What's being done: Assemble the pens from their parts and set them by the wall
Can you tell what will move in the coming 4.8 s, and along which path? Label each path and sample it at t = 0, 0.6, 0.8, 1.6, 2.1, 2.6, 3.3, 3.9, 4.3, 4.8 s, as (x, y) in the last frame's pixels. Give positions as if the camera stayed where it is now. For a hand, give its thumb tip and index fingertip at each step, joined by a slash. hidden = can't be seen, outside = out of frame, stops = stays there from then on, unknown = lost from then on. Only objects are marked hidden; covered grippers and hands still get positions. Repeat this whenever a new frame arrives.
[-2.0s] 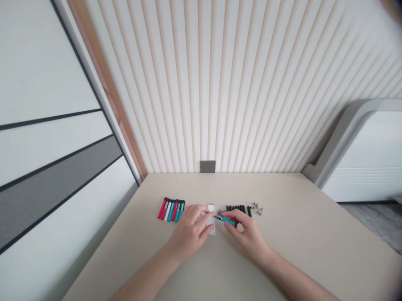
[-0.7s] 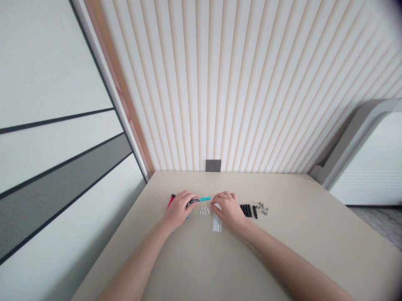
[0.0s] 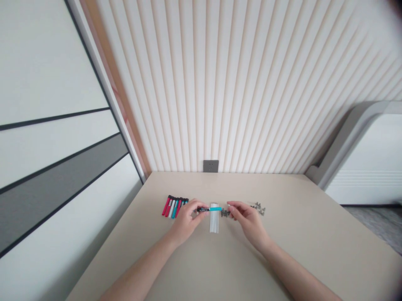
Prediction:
teal pen barrel with black clip: (209, 209) (210, 211) (210, 210) (212, 214) (219, 217) (215, 212) (209, 205) stops
white ink refill: hidden hidden hidden hidden hidden hidden (219, 222) (218, 238) (224, 214) (227, 207)
small metal spring: hidden hidden hidden hidden hidden hidden hidden hidden (230, 225) (241, 233)
left hand: (207, 212)/(208, 210) (208, 214)/(211, 212) (207, 213)/(209, 211) (211, 217)/(213, 215) (214, 221)/(215, 219) (207, 214)/(209, 212) (203, 208)/(204, 207) stops
right hand: (230, 207)/(227, 205) (233, 206)/(231, 202) (234, 206)/(231, 205) (226, 214)/(224, 213) (228, 220)/(225, 216) (227, 215)/(225, 210) (221, 233)/(217, 234) (217, 239)/(218, 242) (231, 217)/(224, 215) (237, 210)/(228, 207)

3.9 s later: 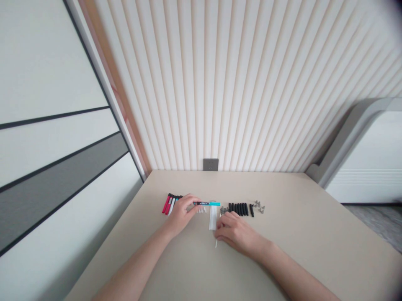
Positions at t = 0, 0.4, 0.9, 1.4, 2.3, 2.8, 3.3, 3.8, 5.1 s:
white ink refill: (217, 235) (223, 212) (226, 205) (229, 208) (226, 205) (225, 205) (220, 198) stops
small metal spring: hidden (229, 222) (240, 230) (240, 230) (240, 230) (240, 230) (240, 230) (240, 231) (234, 199)
left hand: (202, 205)/(203, 205) (202, 205)/(203, 204) (201, 205)/(203, 204) (205, 208)/(206, 207) (200, 205)/(201, 203) (202, 207)/(202, 206) (196, 201)/(197, 198) stops
right hand: (217, 236)/(217, 239) (230, 214)/(223, 212) (236, 208)/(228, 205) (231, 213)/(226, 199) (235, 205)/(233, 208) (233, 205)/(233, 209) (239, 205)/(237, 208) (241, 232)/(240, 234) (239, 200)/(237, 200)

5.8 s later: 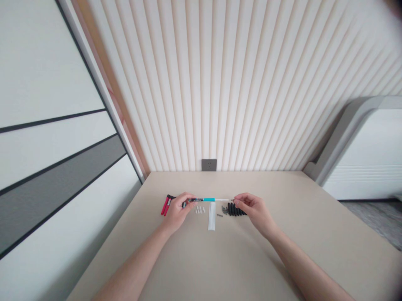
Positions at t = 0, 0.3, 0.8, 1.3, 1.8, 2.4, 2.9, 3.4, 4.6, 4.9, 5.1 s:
small metal spring: (232, 200) (231, 200) (231, 201) (231, 200) (231, 200) (231, 200) (228, 203) (227, 207) (225, 199) stops
right hand: (236, 201)/(235, 201) (235, 201)/(234, 201) (234, 202)/(234, 202) (235, 201)/(234, 202) (235, 200)/(235, 201) (235, 201)/(234, 201) (231, 206)/(229, 205) (230, 207)/(229, 213) (231, 213)/(227, 205) (231, 210)/(228, 206) (231, 208)/(229, 208)

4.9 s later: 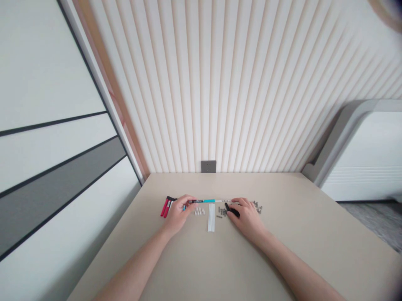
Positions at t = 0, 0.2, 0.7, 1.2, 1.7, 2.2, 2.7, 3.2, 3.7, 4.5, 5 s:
black pen grip section: (232, 210) (231, 209) (229, 205) (232, 199) (234, 197) (234, 196) (234, 196) (226, 203) stops
right hand: (230, 211)/(228, 208) (230, 210)/(229, 209) (227, 205)/(229, 209) (232, 198)/(231, 199) (240, 197)/(237, 193) (240, 197)/(238, 193) (241, 196)/(240, 194) (232, 204)/(230, 202) (231, 204)/(229, 217) (229, 209)/(227, 203) (231, 206)/(227, 207)

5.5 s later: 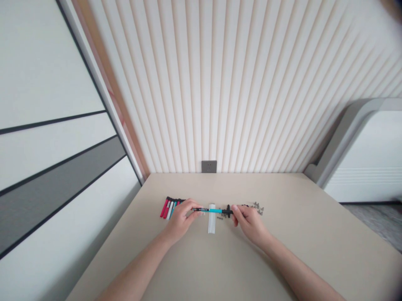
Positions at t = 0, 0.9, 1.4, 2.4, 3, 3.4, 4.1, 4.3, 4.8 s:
right hand: (234, 206)/(235, 225) (230, 212)/(226, 206) (232, 210)/(234, 228) (232, 210)/(232, 223) (230, 216)/(228, 217) (231, 217)/(240, 231) (233, 214)/(234, 229) stops

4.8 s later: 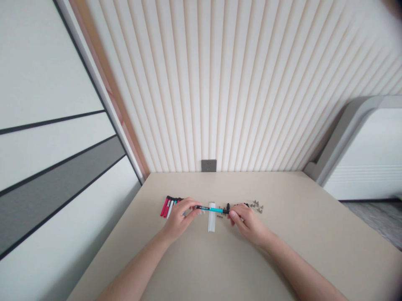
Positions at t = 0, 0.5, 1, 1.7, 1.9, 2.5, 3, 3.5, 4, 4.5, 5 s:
teal pen barrel with black clip: (210, 209) (210, 211) (211, 215) (202, 200) (201, 199) (201, 199) (201, 199) (201, 200) (204, 204) stops
black pen grip section: (227, 212) (228, 212) (229, 216) (219, 199) (218, 197) (219, 197) (219, 198) (220, 199) (223, 204) (226, 203) (222, 206)
left hand: (200, 210)/(201, 208) (199, 213)/(204, 209) (200, 218)/(206, 213) (192, 203)/(195, 201) (191, 202)/(194, 200) (192, 203)/(195, 201) (192, 203)/(195, 200) (192, 203)/(195, 201) (194, 205)/(197, 203) (194, 203)/(199, 196) (193, 203)/(196, 194)
right hand: (231, 212)/(232, 226) (229, 214)/(225, 213) (230, 214)/(235, 227) (232, 207)/(228, 209) (223, 218)/(219, 218) (232, 205)/(227, 203) (226, 216)/(221, 215) (223, 222)/(221, 223) (231, 205)/(225, 204) (232, 204)/(228, 207) (228, 209)/(223, 210)

